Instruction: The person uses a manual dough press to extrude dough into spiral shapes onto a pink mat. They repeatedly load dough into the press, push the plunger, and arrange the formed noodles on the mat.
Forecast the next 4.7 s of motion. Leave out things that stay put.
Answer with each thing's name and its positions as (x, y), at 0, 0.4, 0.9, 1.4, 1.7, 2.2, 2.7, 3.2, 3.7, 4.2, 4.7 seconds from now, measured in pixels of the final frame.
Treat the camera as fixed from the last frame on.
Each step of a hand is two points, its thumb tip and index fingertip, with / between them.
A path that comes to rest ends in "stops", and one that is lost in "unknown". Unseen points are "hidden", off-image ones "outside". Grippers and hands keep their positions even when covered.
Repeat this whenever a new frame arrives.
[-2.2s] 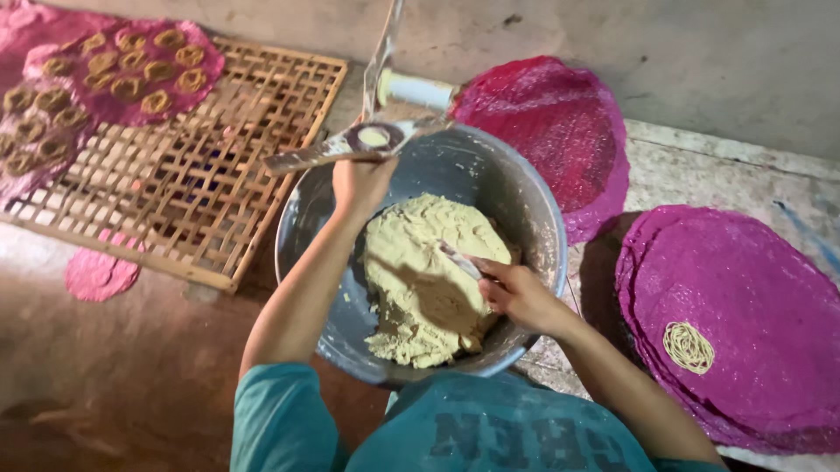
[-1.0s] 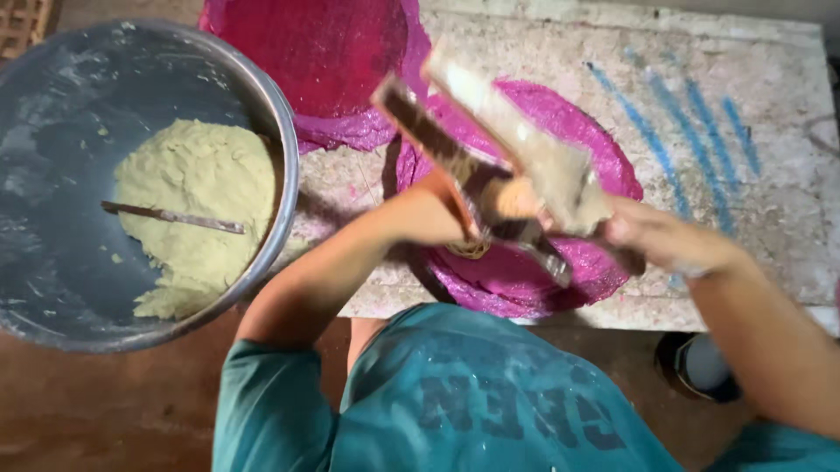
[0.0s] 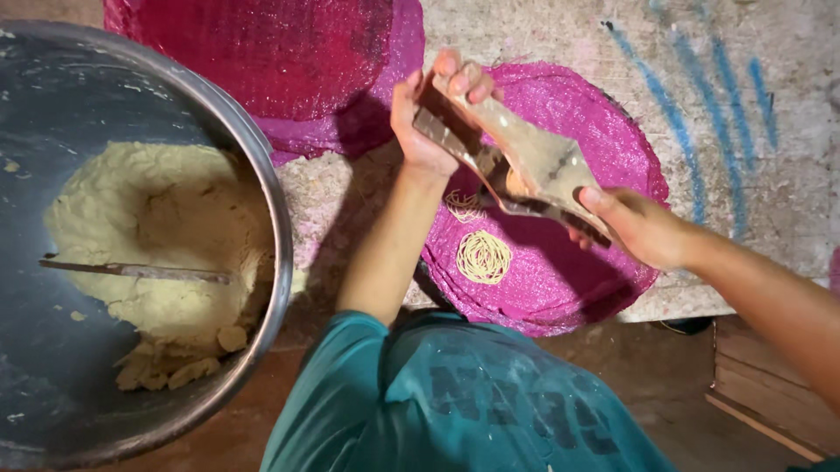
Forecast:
wooden dough press: (522, 170) (514, 174) (501, 180) (526, 170) (613, 185) (663, 241) (646, 224) (543, 129) (527, 86) (534, 72) (547, 90)
left hand: (411, 70)/(443, 74) (399, 74)/(428, 82) (376, 68)/(432, 76) (436, 225)/(440, 188) (481, 226)/(480, 206) (490, 189)/(486, 184) (480, 194)/(480, 189) outside/(485, 19) outside outside outside
right hand: (585, 190)/(570, 234) (578, 196)/(568, 243) (560, 206)/(545, 249) (590, 208)/(546, 220) (678, 245)/(585, 230) (714, 312)/(623, 264) (694, 292)/(612, 251) (604, 142)/(571, 198) (583, 110)/(576, 157) (589, 96)/(585, 150) (604, 116)/(594, 158)

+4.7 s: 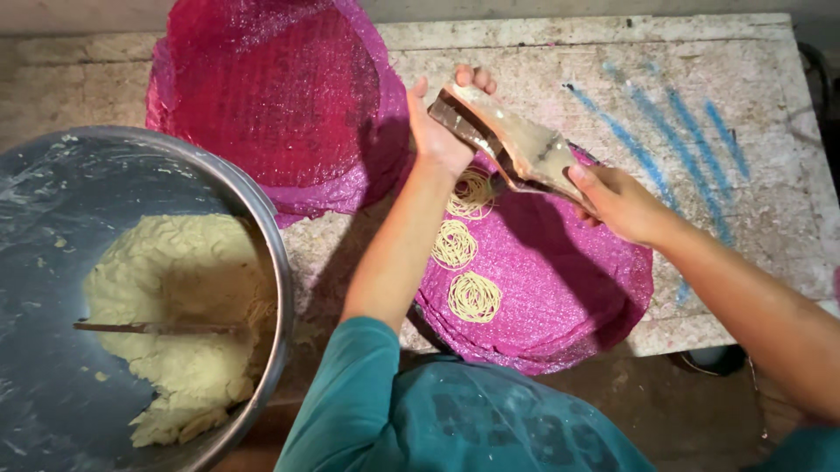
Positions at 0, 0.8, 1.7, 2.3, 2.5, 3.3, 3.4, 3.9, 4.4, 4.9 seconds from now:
wooden dough press: (522, 151) (639, 197) (659, 246) (488, 240) (480, 230) (462, 223) (476, 210) (478, 211) (482, 190) (497, 183)
noodle spiral: (470, 193) (490, 192) hidden hidden hidden hidden hidden hidden hidden hidden
left hand: (425, 80)/(461, 82) (477, 197)/(480, 182) (441, 196)/(420, 168) (388, 174)/(431, 155) (362, 150)/(401, 172) (343, 157)/(378, 179) (358, 148)/(392, 168) (367, 147)/(394, 168) (411, 183)/(440, 196) (444, 241)/(436, 193)
right hand: (576, 168)/(576, 204) (669, 248)/(612, 237) (695, 300)/(623, 267) (546, 258)/(536, 298) (534, 238)/(533, 281) (518, 227)/(530, 260) (530, 212)/(546, 246) (529, 218)/(534, 230) (532, 214)/(538, 236) (542, 247)/(540, 226)

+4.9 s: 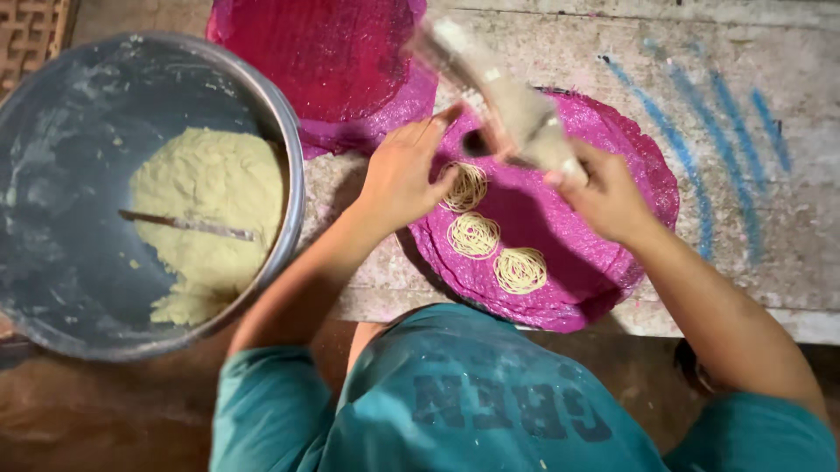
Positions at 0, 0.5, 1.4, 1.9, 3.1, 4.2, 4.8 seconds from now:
wooden dough press: (512, 115) (274, 457) outside outside outside (15, 263) outside
thin dough spatula: (188, 224) (188, 224) (188, 224) (183, 219) (227, 302) hidden hidden
pale yellow dough lump: (207, 216) (207, 216) (207, 216) (191, 235) (148, 215) (152, 263) (152, 263)
left hand: (456, 165)/(454, 116) (294, 471)/(333, 418) outside outside outside (41, 285)/(19, 243) (2, 277)/outside
right hand: (545, 176)/(548, 167) outside/(378, 410) (76, 259)/(61, 239) (84, 228)/(102, 202) (153, 343)/(172, 331) outside outside

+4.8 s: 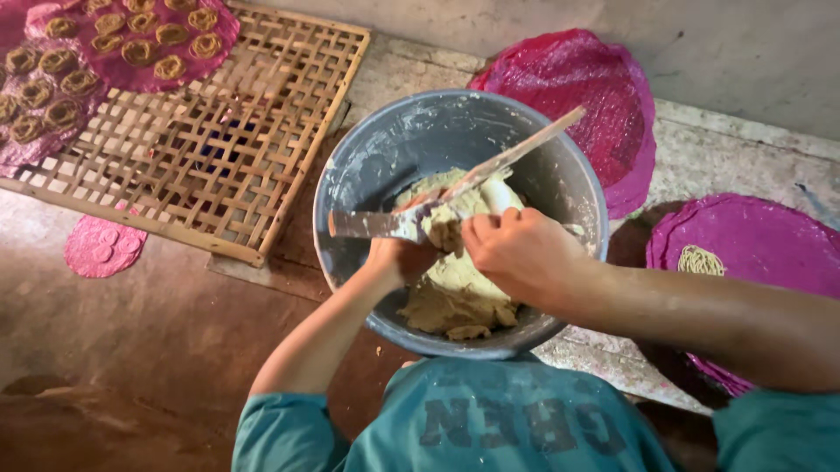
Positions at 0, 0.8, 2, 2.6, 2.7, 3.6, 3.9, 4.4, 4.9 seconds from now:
wooden dough press: (430, 220) (402, 170) (745, 353) outside outside (764, 242) (727, 215) (722, 203) (720, 200)
thin dough spatula: hidden (470, 211) (381, 267) stops
round pink mat stack: (761, 282) (761, 282) (761, 282) (734, 302) (723, 300) (730, 257) stops
noodle spiral: (717, 301) (717, 301) hidden (683, 304) (666, 302) (726, 320) stops
left hand: (450, 220)/(444, 177) (413, 185)/(398, 136) (756, 388)/(756, 364) (707, 205)/(686, 177) (681, 211)/(669, 200) (702, 138)/(749, 145) (659, 136)/(681, 144) (656, 125)/(676, 135) (657, 122)/(677, 134)
right hand: (489, 241)/(491, 230) (475, 224)/(467, 187) (792, 388)/(827, 339) outside outside (814, 280)/(766, 318) (768, 250)/(747, 294) (760, 238)/(748, 281) (761, 234)/(746, 273)

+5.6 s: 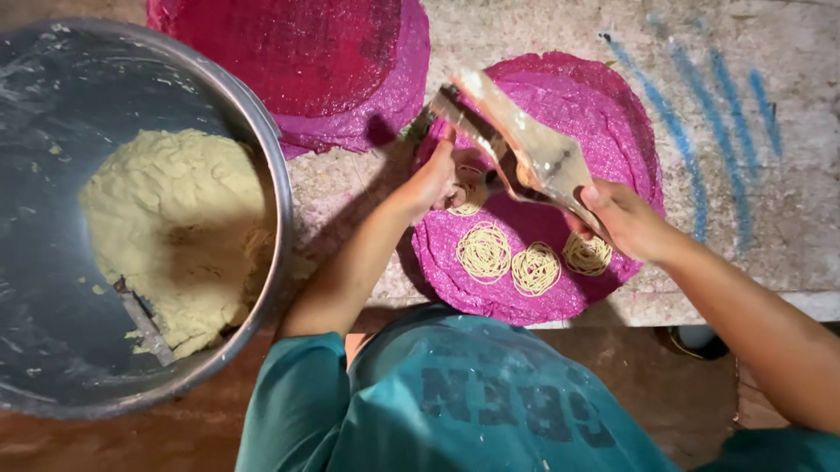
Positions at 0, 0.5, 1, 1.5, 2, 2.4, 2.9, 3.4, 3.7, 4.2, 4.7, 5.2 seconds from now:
wooden dough press: (532, 157) (579, 142) (565, 157) (488, 146) (477, 128) (495, 112) (510, 114) (519, 105) (543, 96) (607, 104) (437, 451) (97, 431)
round pink mat stack: (538, 189) (537, 191) (544, 189) (537, 197) (537, 197) (537, 197) (537, 197) (537, 197) (537, 197) (543, 193) (521, 178) (521, 178)
noodle spiral: (535, 269) (535, 269) (580, 258) (575, 260) (575, 260) (575, 260) (575, 260) (575, 260) (575, 260) (575, 260) hidden hidden
left hand: (449, 134)/(484, 160) (446, 121)/(428, 90) (428, 165)/(394, 136) (376, 55)/(411, 81) (363, 40)/(397, 66) (379, 23)/(410, 51) (403, 29)/(431, 49) (465, 123)/(479, 113) (447, 147)/(460, 128) (469, 141)/(481, 90) (444, 451)/(477, 392) (208, 427)/(228, 390)
right hand: (588, 191)/(571, 215) (630, 185)/(584, 201) (624, 195)/(582, 223) (540, 167)/(541, 206) (534, 148)/(541, 189) (548, 131)/(546, 161) (562, 134)/(566, 164) (562, 135)/(560, 152) (580, 134)/(568, 156) (635, 160)/(612, 164) outside/(544, 349) outside/(306, 418)

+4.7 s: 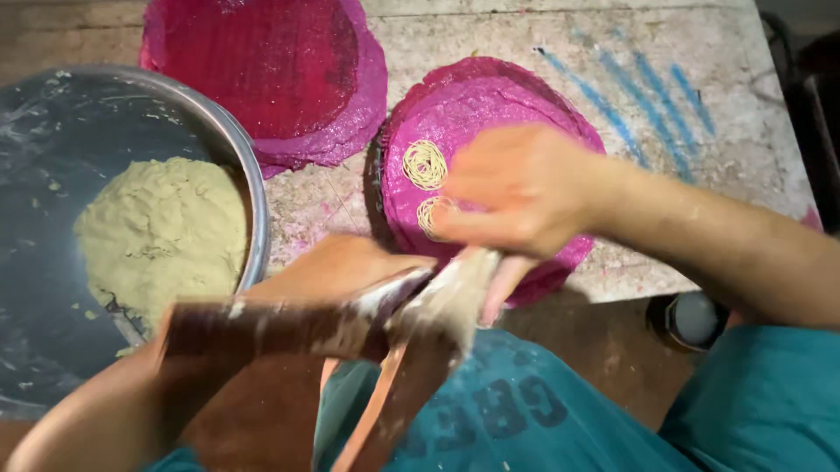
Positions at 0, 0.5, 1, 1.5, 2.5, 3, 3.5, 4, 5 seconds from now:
wooden dough press: (387, 328) (104, 343) outside outside outside outside (67, 304) (48, 300) (24, 313)
thin dough spatula: (149, 327) (149, 327) (149, 327) hidden hidden (217, 256) (106, 275) (53, 290) (78, 304)
pale yellow dough lump: (164, 239) (164, 239) (164, 239) (233, 231) (158, 242) (121, 298) outside stops
left hand: (400, 346)/(426, 295) (199, 372)/(219, 345) (36, 335)/(8, 310) outside outside (27, 319)/outside (92, 319)/(74, 284) (94, 325)/(72, 279) (67, 311)/(4, 258)
right hand: (489, 322)/(459, 220) (269, 347)/(276, 295) (85, 294)/(49, 277) (198, 326)/(206, 316) (192, 309)/(177, 293) (199, 272)/(205, 268) (43, 317)/(23, 324) outside (8, 353)/outside

